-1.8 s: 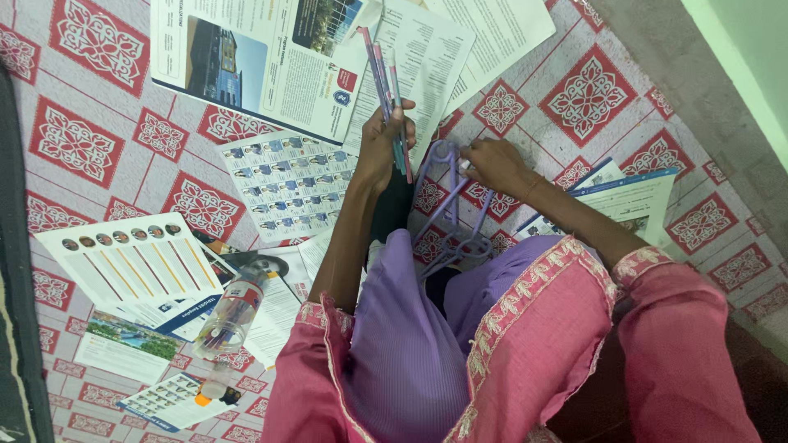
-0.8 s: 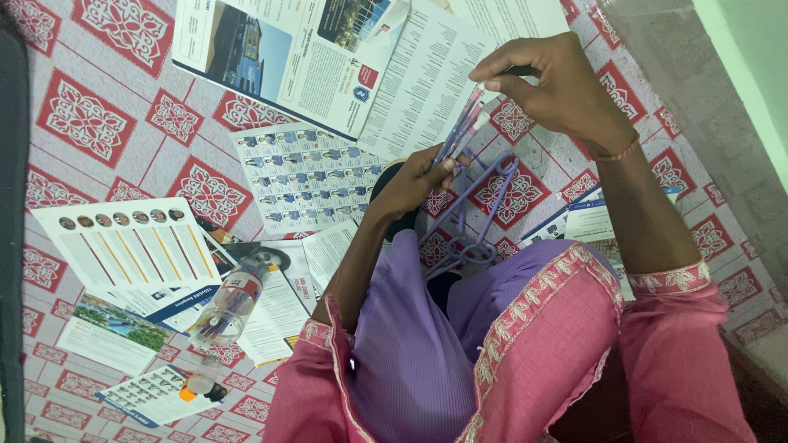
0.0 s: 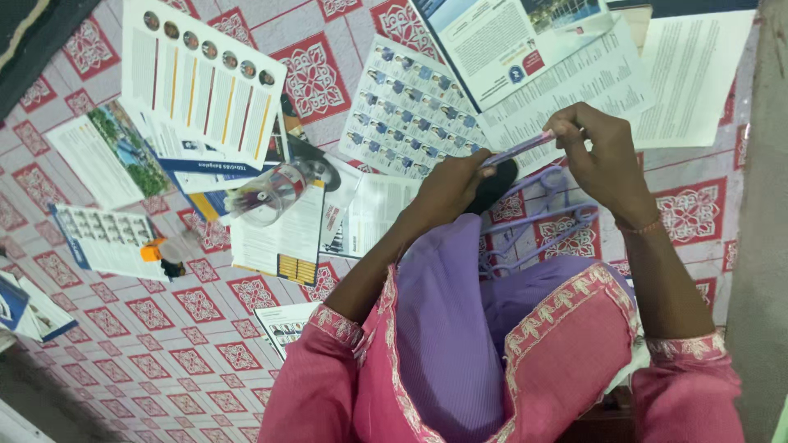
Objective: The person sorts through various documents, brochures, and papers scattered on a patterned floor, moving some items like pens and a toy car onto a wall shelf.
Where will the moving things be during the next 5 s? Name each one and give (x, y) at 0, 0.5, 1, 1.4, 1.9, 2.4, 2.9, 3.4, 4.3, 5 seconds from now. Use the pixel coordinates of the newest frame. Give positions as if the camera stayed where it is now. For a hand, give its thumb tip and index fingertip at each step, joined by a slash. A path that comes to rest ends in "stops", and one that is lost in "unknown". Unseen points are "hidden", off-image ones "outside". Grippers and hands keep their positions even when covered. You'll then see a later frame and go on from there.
clear plastic jar: (268, 197) (268, 197) (268, 197) (263, 190) (42, 360) hidden hidden outside outside outside
bunch of pastel pencils: (520, 148) (335, 165) (239, 197) (272, 206) hidden hidden hidden hidden hidden hidden
left hand: (492, 170)/(491, 159) (342, 193)/(340, 179) (300, 211)/(222, 225) (286, 190)/(233, 192) (83, 372)/(2, 320) unknown
right hand: (553, 120)/(548, 125) (322, 190)/(321, 186) (233, 200)/(239, 195) (278, 212)/(261, 206) (76, 406)/outside unknown

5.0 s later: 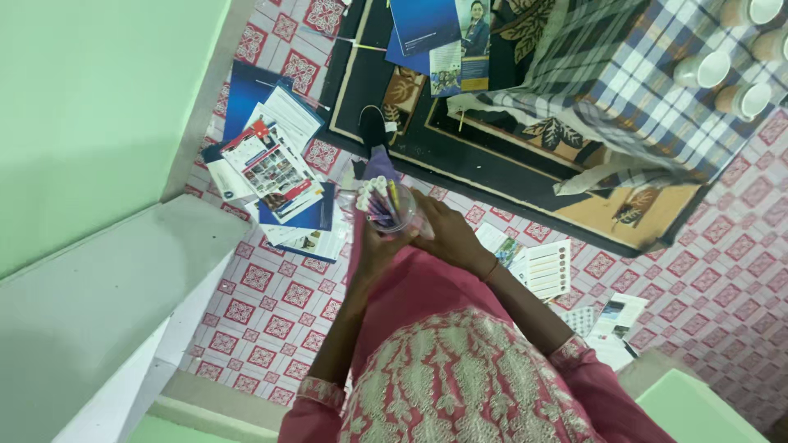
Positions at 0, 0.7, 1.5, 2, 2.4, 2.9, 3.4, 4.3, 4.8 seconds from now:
clear plastic jar: (396, 209) (417, 81) outside (410, 29) (421, 34) (416, 35) (412, 35) (410, 29) (416, 34)
pink-yellow pencil with white cap: (461, 122) (461, 122) (460, 118) (460, 116) (463, 68) (420, 21) hidden hidden hidden
left hand: (414, 231)/(403, 206) (433, 86)/(418, 82) (420, 19)/(404, 2) (420, 45)/(412, 32) (428, 50)/(414, 22) (425, 46)/(405, 19) (422, 48)/(400, 23) (421, 43)/(401, 21) (422, 49)/(408, 20)
right hand: (410, 241)/(417, 186) (452, 102)/(456, 95) (457, 47)/(456, 52) (460, 92)/(467, 89) (465, 67)/(468, 61) (432, 27)/(433, 23) (460, 13)/(463, 14) outside outside

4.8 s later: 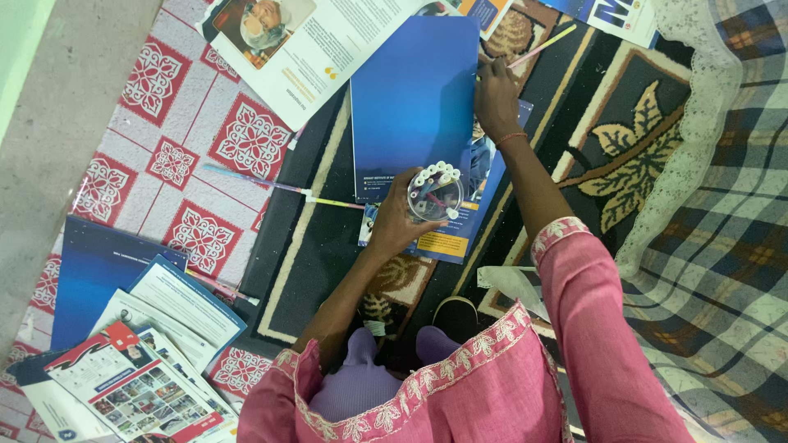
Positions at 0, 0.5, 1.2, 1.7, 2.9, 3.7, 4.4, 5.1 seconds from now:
clear plastic jar: (435, 196) (436, 202) (437, 207) (433, 207) (262, 257) (234, 352) (204, 370) (272, 282)
pink-yellow pencil with white cap: (532, 52) (570, 130) (555, 158) (549, 143) hidden hidden hidden hidden
pink-yellow pencil with white cap: hidden (508, 101) (484, 223) hidden hidden hidden hidden hidden
pink-yellow pencil with white cap: (224, 287) (224, 287) (224, 287) (224, 287) (224, 287) (224, 287) (231, 245) hidden
left hand: (446, 225)/(419, 168) (446, 229)/(421, 171) (446, 233)/(423, 179) (441, 234)/(421, 176) (299, 260)/(251, 251) (266, 353)/(215, 345) (234, 362)/(192, 369) (310, 289)/(246, 279)
right hand: (480, 86)/(477, 61) (532, 145)/(539, 140) (518, 238)/(522, 234) (519, 177)/(518, 155) (334, 210)/(335, 197) (216, 341)/(210, 336) (233, 233)/(233, 228) (292, 229)/(289, 225)

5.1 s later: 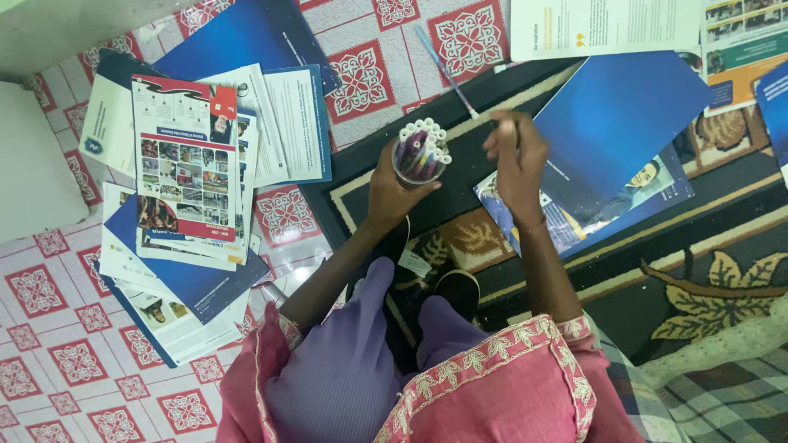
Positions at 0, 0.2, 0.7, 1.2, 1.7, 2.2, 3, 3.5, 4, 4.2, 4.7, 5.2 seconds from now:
clear plastic jar: (420, 156) (414, 148) (434, 129) (467, 137) (472, 96) (647, 27) (633, 54) (576, 65) (570, 57) (567, 56) (578, 65) (594, 87)
blue-pink pencil with white cap: (446, 71) (446, 71) (579, 87) hidden hidden hidden hidden hidden hidden hidden hidden hidden
pink-yellow pencil with white cap: hidden hidden hidden hidden (552, 56) outside outside hidden hidden hidden hidden hidden
pink-yellow pencil with white cap: hidden hidden hidden hidden hidden hidden hidden hidden (657, 64) (657, 64) (664, 102) outside
plain blue brochure: (612, 129) (612, 129) (612, 129) (612, 129) (612, 129) (612, 129) (612, 129) (594, 131) (643, 232) (672, 228) stops
left hand: (442, 187)/(404, 136) (435, 176)/(399, 131) (461, 154)/(423, 112) (490, 159)/(459, 108) (496, 124)/(468, 88) (612, 85)/outside (629, 101)/(639, 2) (591, 104)/(578, 30) (587, 95)/(568, 33) (584, 91)/(562, 35) (590, 98)/(572, 39) (608, 119)/(598, 57)
right hand: (505, 122)/(492, 120) (469, 108)/(483, 102) (685, 77)/(646, 86) (533, 89)/(532, 84) (555, 56)/(555, 51) outside outside (618, 148)/(647, 162) (682, 268)/(685, 261) (658, 182)/(665, 181) (608, 124)/(603, 127) (667, 90)/(668, 89)

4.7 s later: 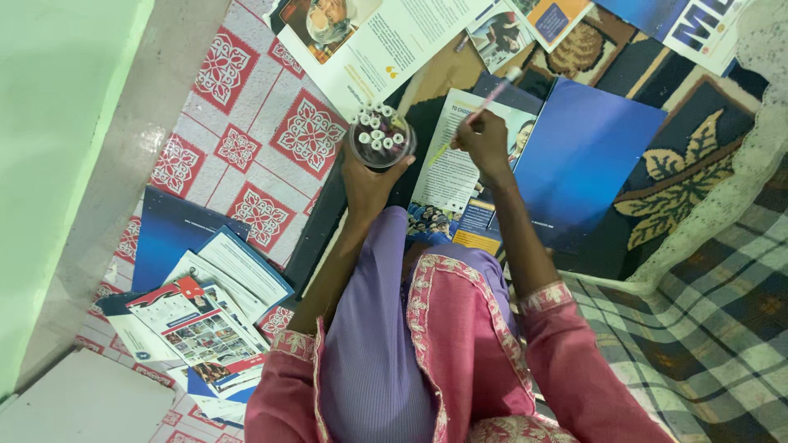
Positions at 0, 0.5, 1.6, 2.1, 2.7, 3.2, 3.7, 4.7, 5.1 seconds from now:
clear plastic jar: (382, 139) (408, 143) (407, 161) (410, 159) (413, 152) (409, 152) (406, 153) (414, 153) (411, 156)
pink-yellow pencil with white cap: (473, 117) (474, 140) hidden hidden hidden hidden hidden hidden hidden
pink-yellow pencil with white cap: (462, 42) (462, 42) (462, 42) (460, 28) (479, 142) hidden hidden hidden hidden
white brochure with portrait: (376, 43) (376, 43) (289, 61) (280, 107) stops
stack of colourful brochures: (523, 27) (523, 27) (523, 27) (523, 27) (523, 27) (523, 27) (523, 27) (523, 27) outside
left hand: (410, 156)/(362, 122) (436, 162)/(395, 116) (423, 171)/(399, 131) (414, 161)/(409, 136) (428, 174)/(400, 128) (427, 175)/(399, 127) (426, 175)/(399, 128) (415, 156)/(413, 134) (412, 159)/(412, 138)
right hand: (461, 124)/(459, 128) (441, 158)/(443, 152) (348, 61)/(345, 64) (461, 48)/(455, 39) (545, 138)/(566, 120) (398, 31)/(389, 10) (365, 63)/(360, 50) (432, 14)/outside (445, 19)/outside

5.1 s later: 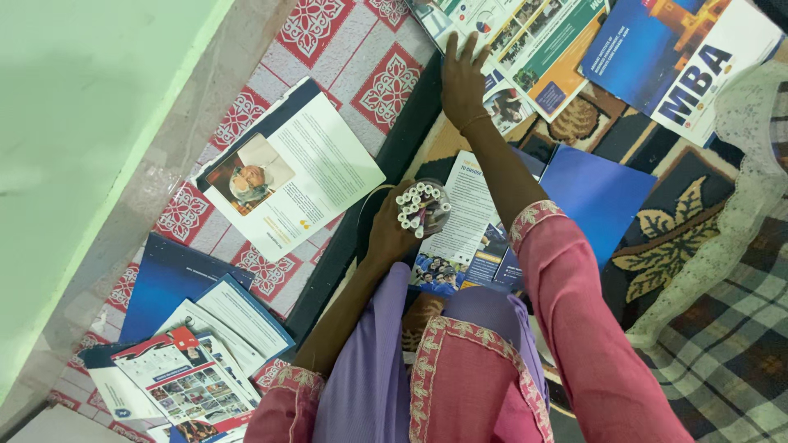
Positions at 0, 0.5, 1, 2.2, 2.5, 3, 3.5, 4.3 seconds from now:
clear plastic jar: (425, 208) (426, 207) (420, 209) (373, 216) outside hidden outside outside
stack of colourful brochures: (517, 52) (678, 77) (493, 87) (473, 164) (473, 164) (473, 164) (473, 164) hidden
left hand: (426, 210)/(426, 191) (436, 219)/(422, 185) (435, 222)/(429, 195) (401, 255)/(367, 215) outside unknown
right hand: (451, 80)/(457, 33) (708, 102)/(722, 88) (485, 177)/(469, 148) (412, 291)/(416, 255) outside outside outside outside

